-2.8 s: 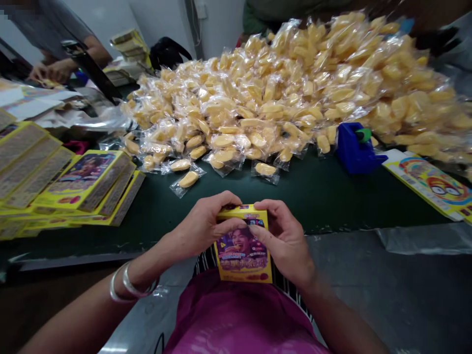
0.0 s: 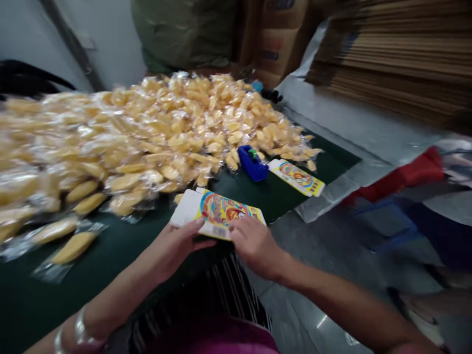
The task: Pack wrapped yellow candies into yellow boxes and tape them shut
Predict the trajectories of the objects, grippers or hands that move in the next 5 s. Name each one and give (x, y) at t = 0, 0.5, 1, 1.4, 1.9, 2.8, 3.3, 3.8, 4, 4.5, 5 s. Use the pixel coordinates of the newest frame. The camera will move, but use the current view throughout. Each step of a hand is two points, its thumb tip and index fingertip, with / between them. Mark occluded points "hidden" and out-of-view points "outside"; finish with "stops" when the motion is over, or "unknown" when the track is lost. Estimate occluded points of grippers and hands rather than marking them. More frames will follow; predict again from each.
yellow printed candy box: (220, 214) (168, 262) (146, 271) (128, 269) (129, 251) (116, 273) (131, 293) (144, 310) (143, 311) (146, 314) (147, 321)
left hand: (201, 219)/(207, 210) (118, 245)/(114, 232) (142, 252)/(148, 251) (134, 255)/(132, 259) (114, 253)/(112, 239) (129, 247)/(121, 234) (129, 268)/(134, 269) (141, 269)/(137, 272) (150, 282)/(143, 300) (153, 294)/(155, 293) (145, 298)/(163, 285)
right hand: (236, 234)/(233, 238) (187, 243)/(191, 245) (166, 248)/(168, 250) (166, 249)/(148, 243) (164, 233)/(167, 227) (159, 235)/(181, 203) (173, 254)/(175, 243) (184, 253)/(187, 248) (181, 266)/(188, 274) (177, 275)/(180, 274) (187, 278)/(180, 281)

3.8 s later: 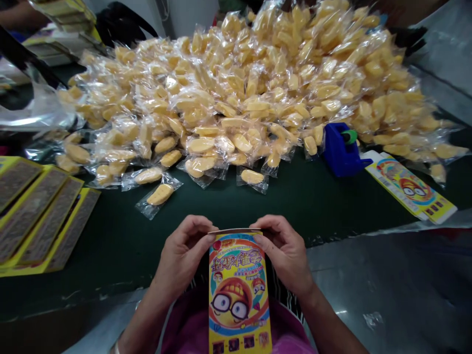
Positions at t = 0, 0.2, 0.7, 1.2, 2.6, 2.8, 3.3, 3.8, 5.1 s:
yellow printed candy box: (238, 293) (237, 294) (236, 294) (237, 300) (277, 279) (274, 261) (273, 253) (274, 256) (267, 308)
left hand: (215, 232)/(210, 232) (224, 249)/(216, 261) (223, 258)/(223, 256) (217, 259)/(229, 252) (257, 217)/(252, 215) (261, 206)/(254, 206) (264, 211)/(258, 211) stops
right hand: (255, 233)/(257, 228) (255, 247)/(259, 257) (250, 255)/(250, 253) (256, 260)/(250, 259) (284, 237)/(282, 216) (320, 217)/(317, 199) (361, 141)/(357, 150) (374, 142)/(364, 147) (262, 268)/(250, 214)

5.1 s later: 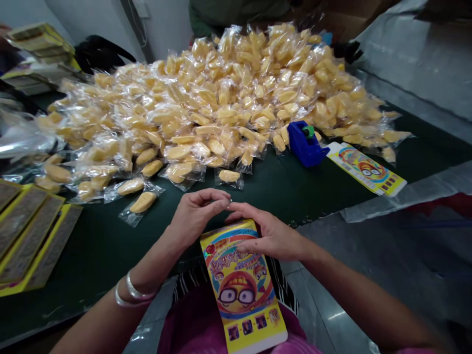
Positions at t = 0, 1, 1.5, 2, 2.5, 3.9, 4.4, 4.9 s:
yellow printed candy box: (240, 283) (243, 295) (243, 291) (248, 221) (246, 222) (256, 213) (276, 213) (278, 211)
wrapped yellow candy: (142, 203) (142, 203) (142, 203) (147, 203) (151, 204) (221, 221) (238, 211) (238, 211)
wrapped yellow candy: (131, 187) (131, 187) (131, 187) (131, 187) hidden (223, 197) hidden hidden
wrapped yellow candy: (229, 176) (229, 176) (229, 176) (229, 176) (229, 176) (229, 176) (229, 177) (237, 190)
left hand: (233, 201)/(228, 201) (225, 231)/(230, 237) (241, 242)/(228, 236) (161, 204)/(160, 207) (152, 207)/(149, 191) (226, 216)/(226, 199) (233, 180)/(232, 184) (237, 175)/(251, 161)
right hand: (235, 251)/(223, 206) (239, 235)/(233, 233) (238, 255)/(238, 235) (275, 196)/(272, 185) (261, 220)/(240, 201) (274, 233)/(259, 200) (294, 234)/(278, 200) (294, 233)/(280, 198)

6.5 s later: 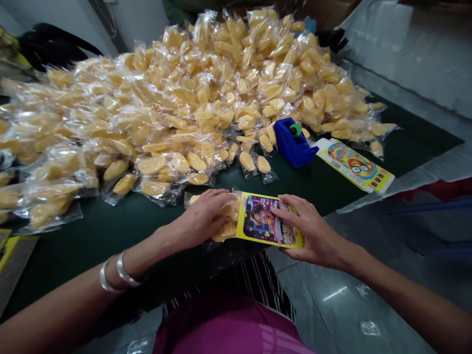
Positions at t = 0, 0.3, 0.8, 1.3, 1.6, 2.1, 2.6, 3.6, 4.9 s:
yellow printed candy box: (268, 220) (267, 221) (264, 222) (259, 218) (246, 224) (207, 288) (205, 316) outside outside
left hand: (224, 214)/(238, 205) (225, 226)/(238, 223) (192, 213)/(208, 210) (220, 207)/(226, 201) (216, 211)/(213, 185) (189, 255)/(215, 219) (180, 296)/(175, 261) (194, 311)/(189, 306) (173, 312)/(180, 299)
right hand: (282, 241)/(271, 211) (282, 241)/(269, 212) (280, 240)/(264, 212) (276, 238)/(264, 209) (263, 241)/(251, 214) (211, 269)/(206, 221) (221, 281)/(225, 249) (221, 309)/(229, 306) (223, 320)/(238, 286)

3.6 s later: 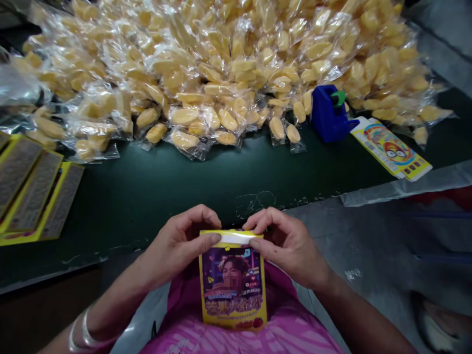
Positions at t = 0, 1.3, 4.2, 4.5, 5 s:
yellow printed candy box: (233, 279) (232, 274) (240, 246) (229, 265) (233, 259)
left hand: (227, 233)/(220, 232) (204, 236)/(209, 229) (221, 218)/(217, 223) (215, 211)/(217, 201) (213, 186)/(209, 198)
right hand: (249, 236)/(256, 236) (251, 244)/(263, 225) (279, 219)/(272, 179) (236, 249)/(222, 202) (238, 235)/(230, 206)

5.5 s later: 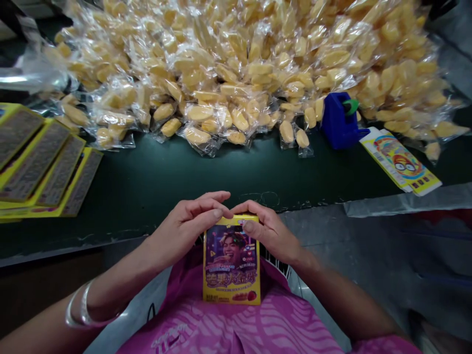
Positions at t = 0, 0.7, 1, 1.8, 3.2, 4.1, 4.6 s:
yellow printed candy box: (232, 260) (217, 280) (212, 272) (218, 266) hidden hidden hidden
flat yellow cartoon box: (400, 161) (400, 161) (400, 161) (400, 161) (400, 161) (387, 147) (317, 150)
left hand: (225, 208)/(232, 219) (228, 235)/(221, 221) (208, 205)/(206, 213) (222, 242)/(211, 243) unknown
right hand: (236, 222)/(230, 217) (222, 262)/(213, 233) (224, 262)/(208, 230) (225, 255)/(211, 222) (386, 146)/(416, 138) (380, 161)/(387, 159) (345, 175)/(329, 160)

